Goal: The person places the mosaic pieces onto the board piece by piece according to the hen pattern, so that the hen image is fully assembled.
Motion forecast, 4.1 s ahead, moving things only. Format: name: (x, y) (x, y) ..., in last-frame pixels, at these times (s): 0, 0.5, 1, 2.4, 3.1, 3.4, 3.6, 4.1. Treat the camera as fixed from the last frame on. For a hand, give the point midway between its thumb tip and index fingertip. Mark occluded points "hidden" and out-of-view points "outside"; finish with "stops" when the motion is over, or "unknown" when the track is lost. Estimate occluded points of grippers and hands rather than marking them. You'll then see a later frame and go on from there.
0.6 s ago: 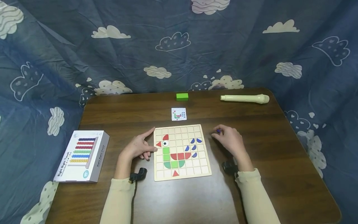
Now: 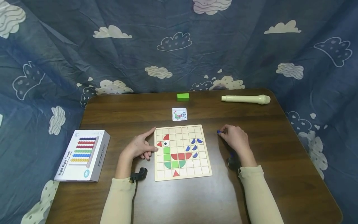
blue half-circle mosaic piece: (219, 132) (202, 147) stops
blue half-circle mosaic piece: hidden (229, 143) (229, 143) (224, 141) (213, 146) (202, 153) stops
right hand: (224, 133) (207, 147) (206, 147) (230, 141) (218, 146) (207, 154) (207, 153) (227, 151)

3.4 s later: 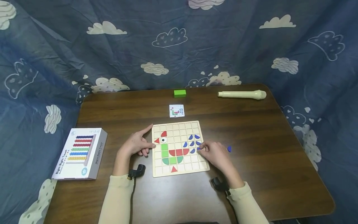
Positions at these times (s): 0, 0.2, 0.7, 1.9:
blue half-circle mosaic piece: (229, 149) (229, 149) hidden (201, 157)
right hand: (204, 149) (204, 149) (224, 146) (208, 158)

